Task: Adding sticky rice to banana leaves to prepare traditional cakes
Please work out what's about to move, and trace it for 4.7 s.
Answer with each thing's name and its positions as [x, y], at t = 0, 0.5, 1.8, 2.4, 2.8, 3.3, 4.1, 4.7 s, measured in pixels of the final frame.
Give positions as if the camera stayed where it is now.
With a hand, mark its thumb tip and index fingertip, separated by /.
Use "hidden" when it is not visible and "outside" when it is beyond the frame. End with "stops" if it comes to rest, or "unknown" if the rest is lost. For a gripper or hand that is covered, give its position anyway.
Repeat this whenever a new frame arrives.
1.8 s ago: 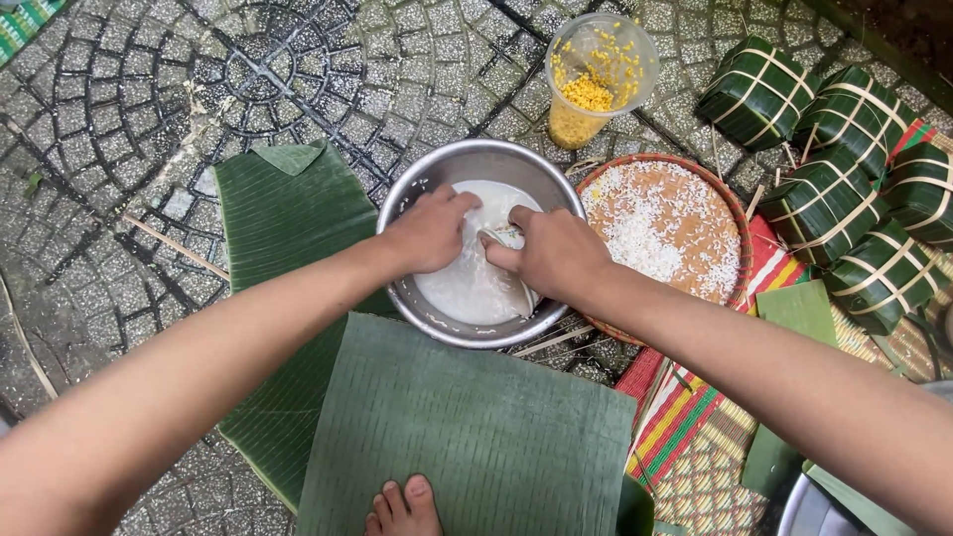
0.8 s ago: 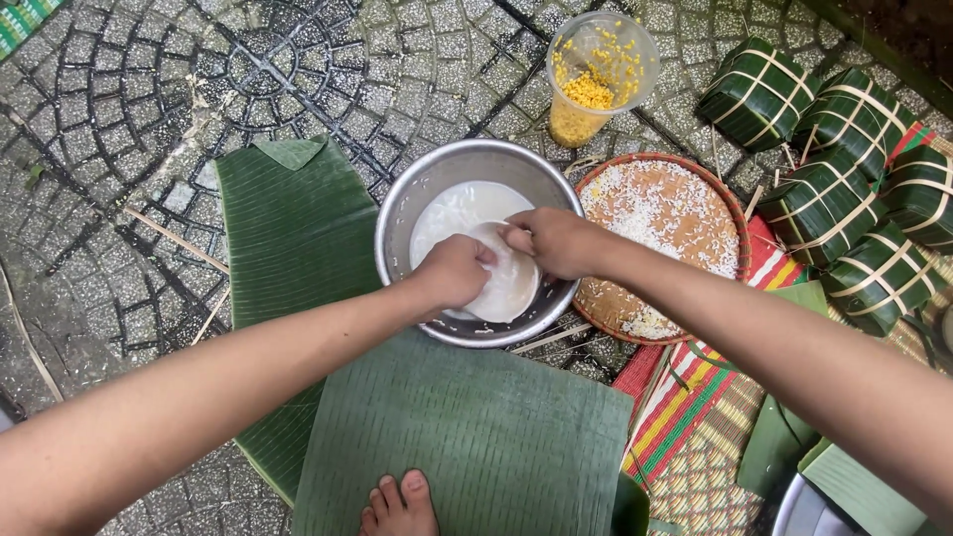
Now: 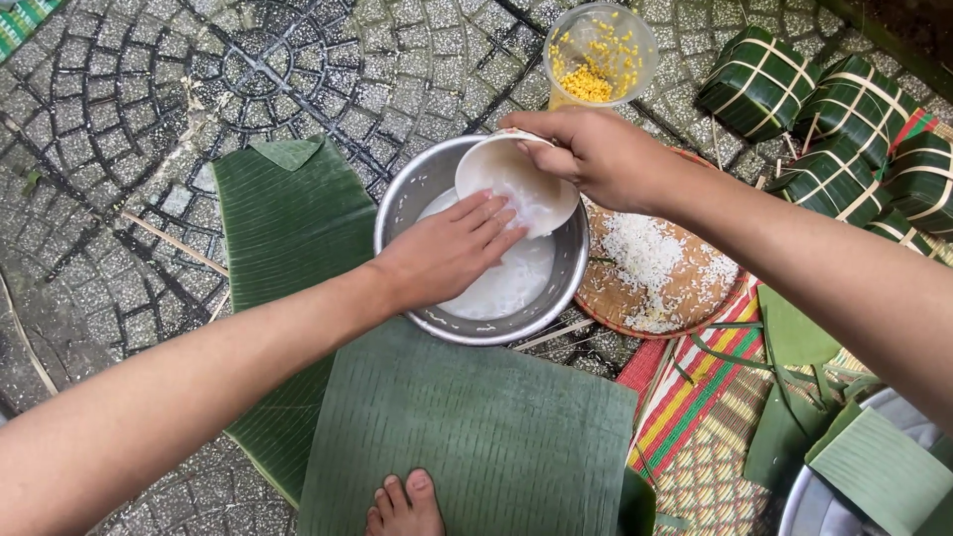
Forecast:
small white floral bowl: [518, 183] [505, 178] [493, 217] [519, 208] [522, 202] [606, 170] [756, 152] [664, 176]
left hand: [498, 260]/[521, 221] [485, 238]/[512, 193] [447, 255]/[478, 217] [473, 259]/[519, 221] [462, 225]/[525, 206] [550, 187]/[600, 163] [630, 292]/[664, 282] [487, 215]/[504, 186]
right hand: [529, 151]/[500, 121] [523, 159]/[498, 114] [522, 266]/[495, 194] [544, 231]/[534, 163] [550, 184]/[535, 137] [646, 149]/[631, 111] [809, 140]/[810, 101] [711, 160]/[705, 120]

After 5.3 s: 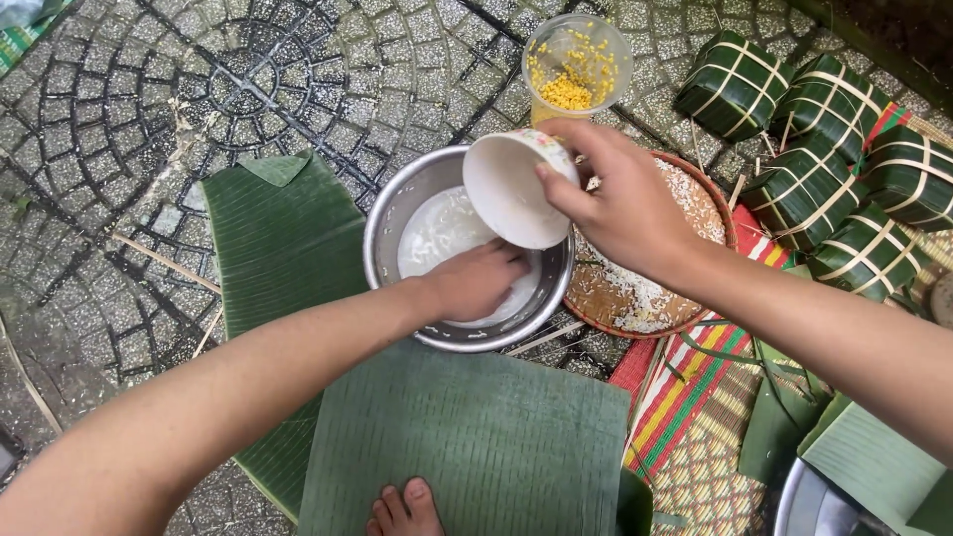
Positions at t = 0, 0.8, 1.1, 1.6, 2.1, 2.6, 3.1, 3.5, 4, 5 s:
small white floral bowl: [520, 188] [486, 232] [486, 241] [495, 253] [495, 260] [502, 272] [498, 276] stops
left hand: [507, 290]/[526, 270] [437, 268]/[437, 255] [455, 280]/[456, 291] [485, 284]/[480, 267] [448, 269]/[463, 278] [462, 231]/[488, 236] [432, 279]/[448, 271] [484, 295]/[481, 286] [449, 261]/[460, 251] [499, 273]/[492, 272]
right hand: [541, 176]/[539, 131] [469, 243]/[483, 201] [466, 253]/[484, 212] [466, 251]/[486, 218] [470, 245]/[492, 223] [464, 243]/[501, 231] stops

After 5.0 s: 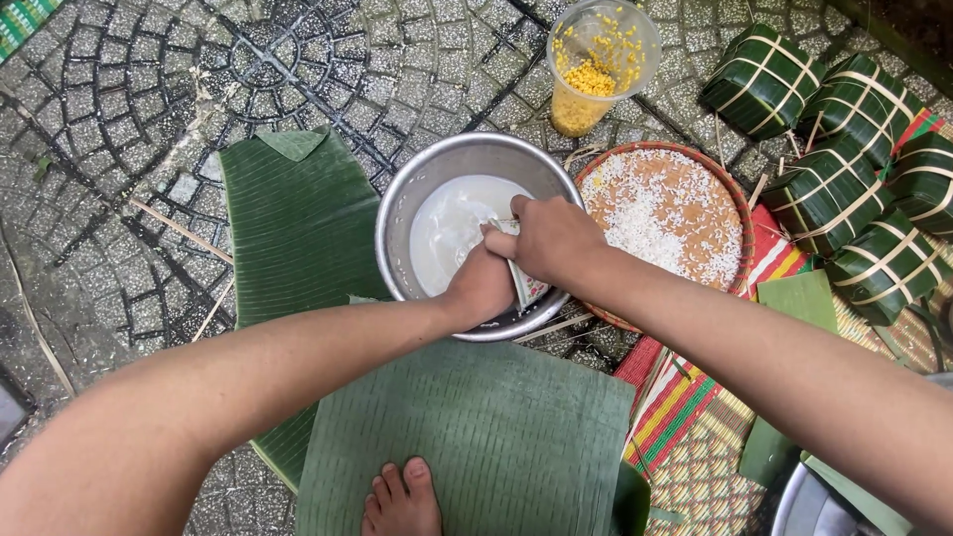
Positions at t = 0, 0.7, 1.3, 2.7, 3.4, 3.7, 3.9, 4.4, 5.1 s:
small white floral bowl: [517, 265] [481, 167] [496, 205] [497, 240] [503, 167] [502, 159] [497, 157] [480, 139] [492, 201]
left hand: [522, 261]/[514, 260] [442, 219]/[456, 200] [427, 246]/[451, 232] [476, 249]/[503, 252] [480, 242]/[490, 218] [485, 229]/[505, 192] [481, 223]/[500, 182] [482, 207]/[498, 161] [482, 254]/[507, 212]
right hand: [483, 230]/[523, 224] [498, 209]/[490, 129] [501, 236]/[497, 188] [508, 201]/[496, 197] [528, 135]/[494, 116] [526, 129]/[493, 102] [521, 133]/[489, 98] [503, 160]/[472, 102] [515, 240]/[474, 179]

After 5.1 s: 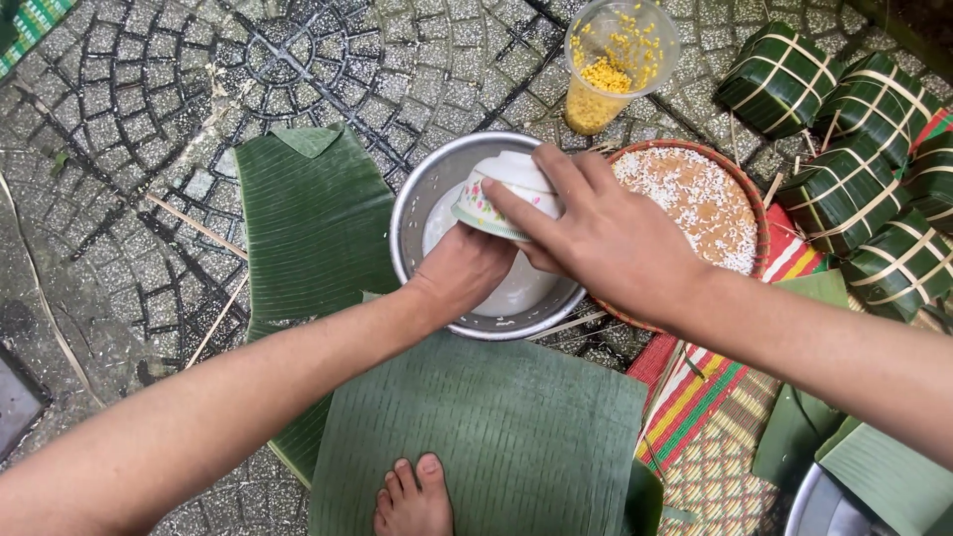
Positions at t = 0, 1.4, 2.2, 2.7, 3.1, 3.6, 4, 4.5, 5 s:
small white floral bowl: [508, 198] [541, 211] [618, 174] [756, 187] [770, 170] [747, 182] [738, 178] stops
left hand: [494, 251]/[520, 209] [514, 265]/[548, 227] [572, 198]/[603, 177] [740, 220]/[774, 221] [646, 229]/[682, 236] [557, 185]/[546, 193] [477, 230]/[505, 193] [530, 277]/[544, 267] [509, 313]/[513, 309]
right hand: [530, 237]/[490, 176] [564, 246]/[547, 178] [657, 144]/[639, 107] [808, 166]/[796, 139] [821, 157]/[819, 132] [800, 167]/[792, 142] [791, 158]/[782, 137] stops

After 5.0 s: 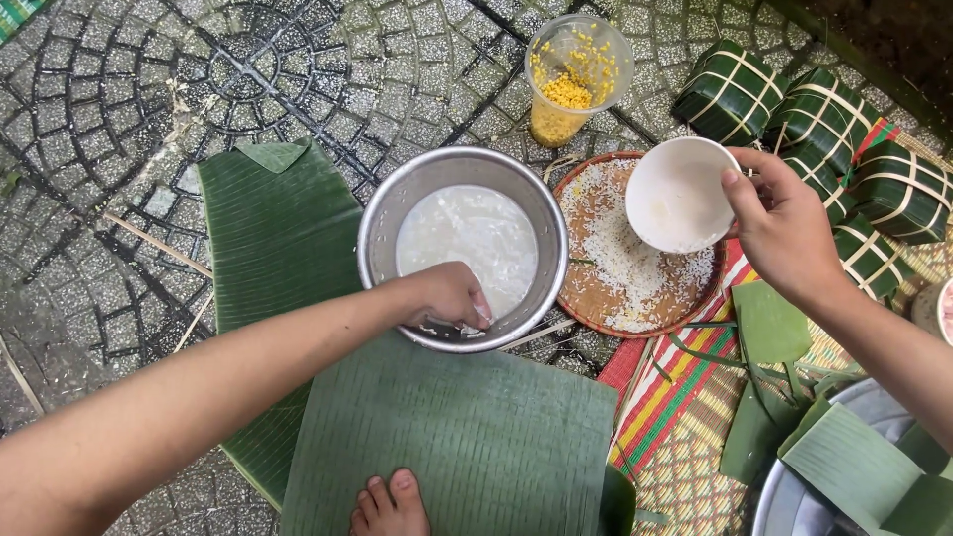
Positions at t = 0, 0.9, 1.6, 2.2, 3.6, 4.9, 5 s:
small white floral bowl: [683, 195] [684, 193] [691, 190] [694, 188] [760, 176] [755, 186] [754, 187]
left hand: [479, 329]/[483, 324] [490, 359]/[496, 324] [490, 358]/[496, 331] [488, 346]/[491, 333] [600, 226]/[608, 238] [445, 209]/[470, 181] [486, 181]/[512, 163]
right hand: [730, 177]/[721, 158] [733, 175]/[722, 159] [737, 170]/[730, 157] [742, 167]/[732, 156] [817, 158]/[806, 147] [807, 171]/[799, 156] [807, 171]/[797, 156]

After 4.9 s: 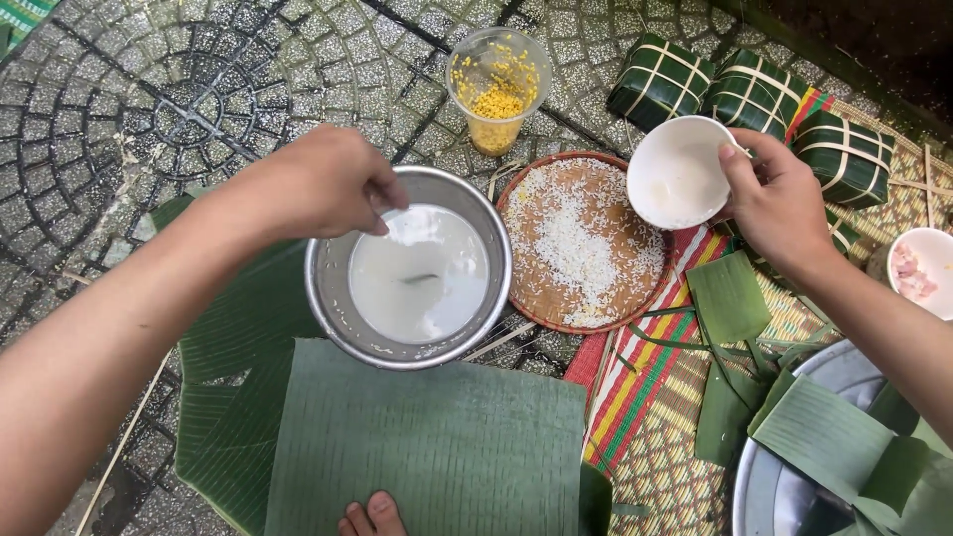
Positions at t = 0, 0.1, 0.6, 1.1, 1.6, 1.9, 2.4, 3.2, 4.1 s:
small white floral bowl: [683, 173] [682, 173] [698, 171] [687, 174] [672, 187] [669, 184] [662, 207] [443, 128] [664, 179]
round metal basin: [408, 268] [408, 268] [408, 268] [408, 268] [408, 268] [408, 268] [411, 271] [350, 190] [359, 174]
thin green leaf strip: [420, 278] [420, 278] [420, 278] [418, 301] [303, 301] hidden hidden hidden hidden
left hand: [375, 232]/[398, 202] [409, 201]/[435, 180] [544, 223]/[574, 204] [408, 260]/[405, 265] [272, 303]/[281, 294] [206, 319]/[206, 326] [488, 393]/[510, 382] [388, 304]/[406, 299] [590, 241]/[645, 161]
right hand: [726, 152]/[721, 138] [726, 153]/[718, 139] [743, 152]/[740, 140] [730, 155]/[728, 141] [709, 168]/[708, 154] [708, 167]/[706, 153] [708, 200]/[703, 184] [473, 158]/[464, 67] [666, 207]/[713, 173]

